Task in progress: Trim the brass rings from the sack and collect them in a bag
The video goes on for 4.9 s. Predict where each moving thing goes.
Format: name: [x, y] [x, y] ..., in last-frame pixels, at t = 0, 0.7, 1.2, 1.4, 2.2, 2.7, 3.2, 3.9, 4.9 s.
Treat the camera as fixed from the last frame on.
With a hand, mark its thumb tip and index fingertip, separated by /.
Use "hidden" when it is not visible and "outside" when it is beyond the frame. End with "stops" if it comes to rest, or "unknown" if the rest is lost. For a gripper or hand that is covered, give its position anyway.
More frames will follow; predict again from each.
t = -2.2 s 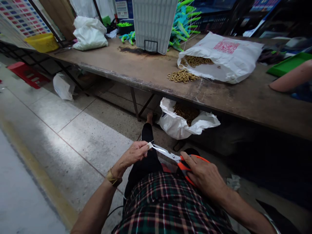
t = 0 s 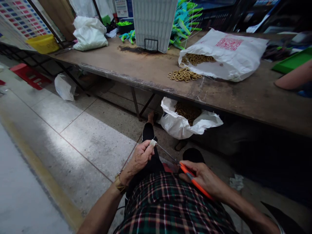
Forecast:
orange-handled scissors: [181, 167] [182, 164] [183, 163] [182, 160] [182, 159] [181, 159] [177, 158] [178, 158] [183, 159]
left hand: [154, 143]/[154, 152] [157, 144]/[157, 152] [158, 142]/[157, 151] [158, 143]/[158, 153] [161, 144]/[160, 153] [160, 146]/[159, 156] [157, 146]/[157, 156] [157, 147]/[156, 159] [156, 144]/[156, 154]
right hand: [181, 174]/[186, 178] [186, 172]/[184, 170] [187, 170]/[183, 166] [191, 169]/[182, 161] [194, 169]/[183, 156] [193, 168]/[182, 157] [185, 165]/[179, 157] [183, 161]/[178, 156] [193, 165]/[182, 154]

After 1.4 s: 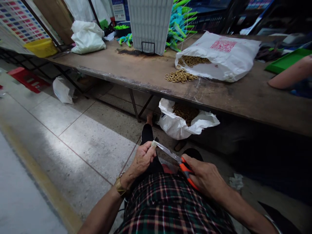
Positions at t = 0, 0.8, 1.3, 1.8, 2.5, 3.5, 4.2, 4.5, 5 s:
left hand: [156, 144]/[156, 154] [158, 145]/[158, 154] [157, 147]/[157, 157] [155, 148]/[155, 157] [154, 148]/[154, 160] [154, 145]/[154, 155] [154, 148]/[152, 157] stops
right hand: [188, 169]/[180, 161] [192, 169]/[181, 156] [191, 168]/[180, 158] [183, 165]/[177, 158] [181, 162]/[176, 156] [191, 165]/[180, 155] [188, 165]/[178, 157] [184, 167]/[180, 167] [182, 169]/[182, 173]

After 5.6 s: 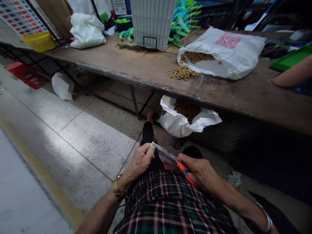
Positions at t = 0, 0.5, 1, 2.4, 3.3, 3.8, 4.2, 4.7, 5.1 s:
small metal snips wrapped in white tape: [152, 148] [152, 148] [152, 148] [147, 144] [146, 144] [146, 149] [146, 149] [147, 148] [146, 145]
left hand: [155, 146]/[155, 155] [155, 148]/[154, 157] [155, 147]/[154, 156] [149, 143]/[151, 145] [151, 143]/[150, 146] [148, 142]/[151, 145] [149, 142]/[149, 146] [150, 143]/[151, 148] [149, 143]/[149, 149]
right hand: [185, 168]/[180, 165] [183, 168]/[182, 170] [187, 166]/[178, 158] [183, 165]/[176, 160] [185, 166]/[175, 158] [184, 165]/[177, 156] stops

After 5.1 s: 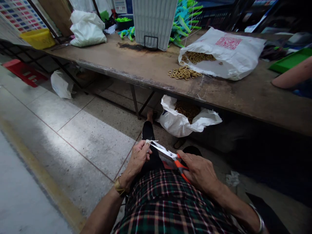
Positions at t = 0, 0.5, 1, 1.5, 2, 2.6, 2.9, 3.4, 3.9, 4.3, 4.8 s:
orange-handled scissors: [176, 158] [176, 158] [175, 159] [176, 158] [174, 160] [176, 165] [176, 166] [179, 166] [179, 166] [185, 165] [183, 164]
small metal snips wrapped in white tape: [147, 144] [147, 144] [147, 145] [147, 144] [147, 145] [149, 148] [149, 149] [152, 149] [154, 153] [159, 152] [157, 150]
left hand: [150, 142]/[150, 148] [150, 142]/[151, 148] [149, 144]/[149, 152] [149, 144]/[151, 148] [150, 144]/[151, 151] [152, 147]/[152, 154] [151, 148]/[152, 156] [155, 149]/[155, 156] [157, 153]/[158, 162] [164, 151]/[164, 160] [161, 150]/[161, 158]
right hand: [185, 165]/[177, 155] [184, 164]/[177, 154] [184, 165]/[176, 156] [186, 165]/[178, 156] [185, 169]/[176, 161] [182, 173]/[179, 172] [181, 173]/[179, 174] [184, 174]/[181, 172] [187, 174]/[182, 167] [195, 174]/[187, 167] [192, 173]/[183, 166]

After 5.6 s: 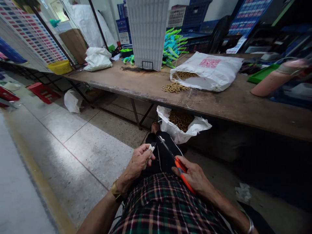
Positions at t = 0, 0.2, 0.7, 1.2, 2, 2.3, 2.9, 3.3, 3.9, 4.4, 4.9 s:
orange-handled scissors: [177, 162] [176, 162] [174, 161] [172, 159] [171, 155] [170, 155] [170, 155] [170, 158] [168, 159] [166, 157] [164, 157]
small metal snips wrapped in white tape: [150, 151] [148, 151] [145, 147] [145, 146] [145, 146] [144, 147] [144, 146] [144, 145] [143, 142] [142, 139] [141, 142]
left hand: [154, 149]/[154, 149] [152, 147]/[152, 147] [148, 146]/[148, 146] [149, 147]/[150, 151] [148, 148]/[148, 152] [146, 148]/[145, 153] [146, 148]/[146, 152] [145, 146]/[146, 149] [145, 142]/[147, 143] [144, 139]/[144, 140] [143, 142]/[144, 141]
right hand: [175, 167]/[174, 160] [180, 168]/[175, 158] [185, 168]/[174, 156] [181, 163]/[172, 154] [179, 155]/[173, 151] [176, 155]/[171, 151] [176, 153]/[172, 151] [180, 160]/[170, 156] [175, 161]/[167, 156] [167, 163]/[165, 158] [164, 163]/[163, 161]

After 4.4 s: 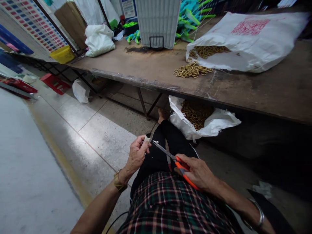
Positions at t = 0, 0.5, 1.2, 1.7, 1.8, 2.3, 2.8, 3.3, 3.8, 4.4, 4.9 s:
orange-handled scissors: [176, 161] [173, 161] [173, 161] [172, 161] [172, 161] [172, 162] [172, 161] [175, 161] [174, 162] [184, 159] [179, 161]
small metal snips wrapped in white tape: [147, 140] [146, 142] [146, 143] [147, 142] [147, 142] [146, 144] [145, 145] [146, 146] [148, 146] [155, 144] [150, 144]
left hand: [149, 140]/[149, 140] [148, 142]/[149, 140] [148, 144]/[149, 140] [149, 142]/[150, 142] [148, 143]/[149, 143] [148, 144]/[149, 145] [148, 144]/[149, 145] [148, 147]/[149, 148] [150, 144]/[151, 144] [157, 142]/[160, 139] [153, 142]/[152, 141]
right hand: [177, 167]/[174, 161] [173, 169]/[172, 165] [172, 169]/[173, 169] unknown

